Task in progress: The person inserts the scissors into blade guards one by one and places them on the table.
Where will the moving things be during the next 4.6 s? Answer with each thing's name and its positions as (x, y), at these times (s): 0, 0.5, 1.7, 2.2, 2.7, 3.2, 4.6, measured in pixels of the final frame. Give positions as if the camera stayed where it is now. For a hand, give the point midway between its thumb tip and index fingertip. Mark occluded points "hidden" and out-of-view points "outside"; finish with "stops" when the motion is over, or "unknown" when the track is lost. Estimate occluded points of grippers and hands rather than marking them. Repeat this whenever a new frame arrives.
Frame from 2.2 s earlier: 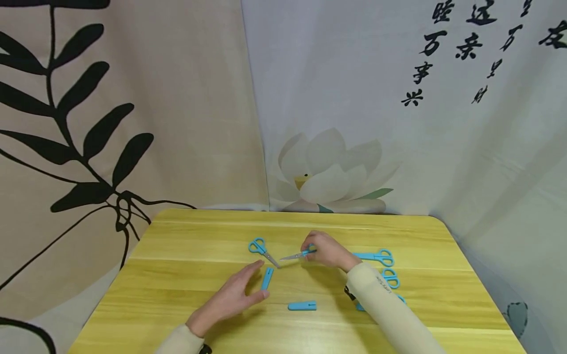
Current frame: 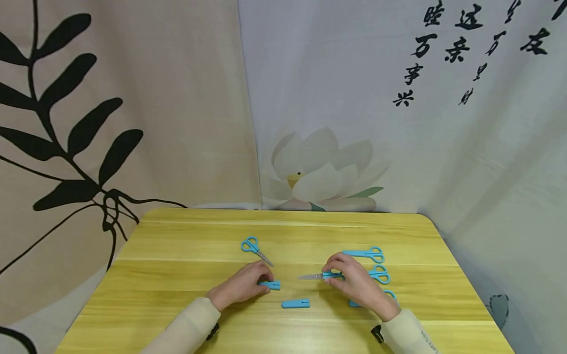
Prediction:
blue-handled scissors: (322, 276) (320, 278) (307, 280) (308, 281) (304, 278) (302, 276) (297, 274)
blue blade guard: (269, 285) (272, 284) (270, 282) (272, 281) (277, 279) (280, 277) (280, 274)
left hand: (267, 286) (268, 285) (268, 282) (268, 282) (274, 280) stops
right hand: (318, 278) (315, 280) (303, 281) (304, 281) (299, 279) (296, 278) (290, 276)

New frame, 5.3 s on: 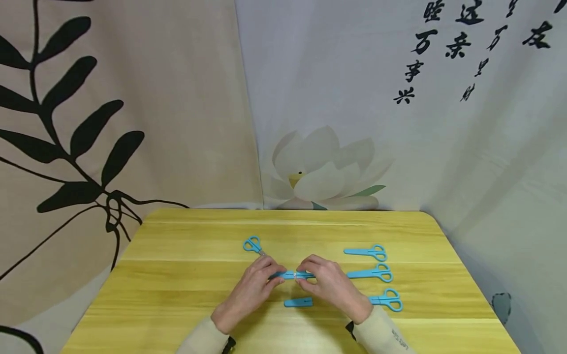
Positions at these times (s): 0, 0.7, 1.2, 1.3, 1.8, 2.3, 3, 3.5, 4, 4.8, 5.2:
blue-handled scissors: (299, 275) (300, 275) (305, 279) (306, 280) (307, 278) (309, 276) (342, 251) (358, 235) (358, 233) (358, 238) (356, 239)
blue blade guard: (283, 275) (286, 275) (289, 279) (289, 280) (291, 279) (293, 277) (326, 253) (344, 236) (345, 234) (346, 238) (345, 239)
left hand: (281, 277) (283, 278) (288, 281) (289, 282) (293, 282) (295, 279) (268, 266) (258, 264) stops
right hand: (291, 278) (292, 277) (295, 281) (296, 282) (299, 279) (301, 277) (335, 253) (351, 236) (353, 233) (352, 235) (348, 233)

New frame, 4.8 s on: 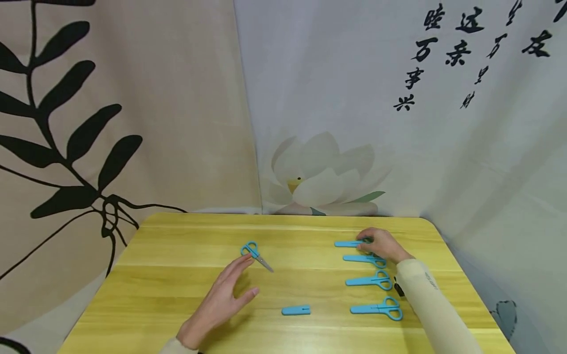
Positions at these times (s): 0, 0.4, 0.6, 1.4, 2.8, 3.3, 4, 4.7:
blue-handled scissors: (257, 256) (257, 256) (257, 256) (257, 256) (270, 255) (277, 256) (276, 256) (290, 246)
left hand: (251, 274) (253, 272) (251, 271) (228, 274) (233, 275) (242, 274) (241, 276) (261, 280)
right hand: (352, 241) (347, 239) (333, 243) (257, 256) (274, 259) (276, 256) (271, 258) (285, 247)

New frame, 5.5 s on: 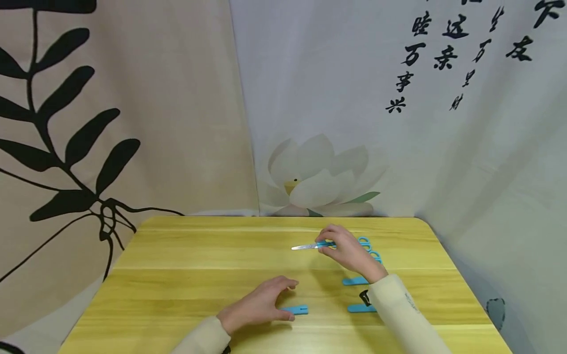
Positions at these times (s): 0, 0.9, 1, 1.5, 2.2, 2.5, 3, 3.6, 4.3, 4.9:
blue-handled scissors: (317, 246) (329, 259) (329, 261) (326, 269) (321, 280) (319, 283) (314, 283) (312, 280) (304, 277) (303, 276)
blue blade guard: (295, 310) (294, 311) (294, 309) (287, 292) (273, 286) (273, 282) (274, 281) (275, 280) (282, 277) (283, 277)
left hand: (293, 299) (290, 312) (291, 309) (282, 295) (268, 288) (267, 285) (268, 284) (270, 283) (277, 278) (277, 278)
right hand: (312, 247) (324, 261) (324, 263) (321, 271) (316, 282) (314, 285) (309, 285) (307, 282) (299, 278) (296, 277)

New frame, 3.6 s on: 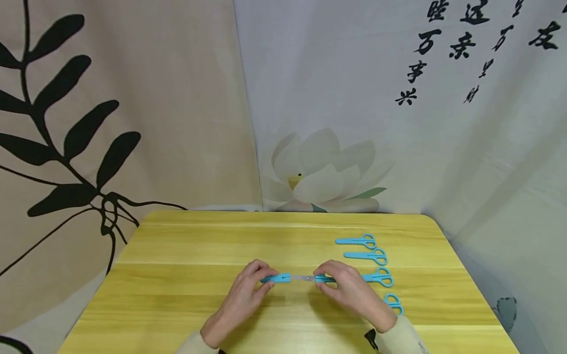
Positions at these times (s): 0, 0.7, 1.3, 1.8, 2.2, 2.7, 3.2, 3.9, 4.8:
blue-handled scissors: (315, 278) (307, 276) (306, 274) (305, 270) (305, 271) (303, 272) (302, 272) (302, 272) (304, 267)
blue blade guard: (277, 278) (284, 276) (285, 276) (286, 270) (287, 271) (285, 272) (286, 272) stops
left hand: (272, 281) (279, 276) (280, 276) (280, 272) (280, 271) (280, 271) (282, 271) (282, 272) (285, 268)
right hand: (310, 281) (302, 277) (299, 276) (298, 272) (296, 272) (295, 273) (294, 273) (293, 273) (297, 269)

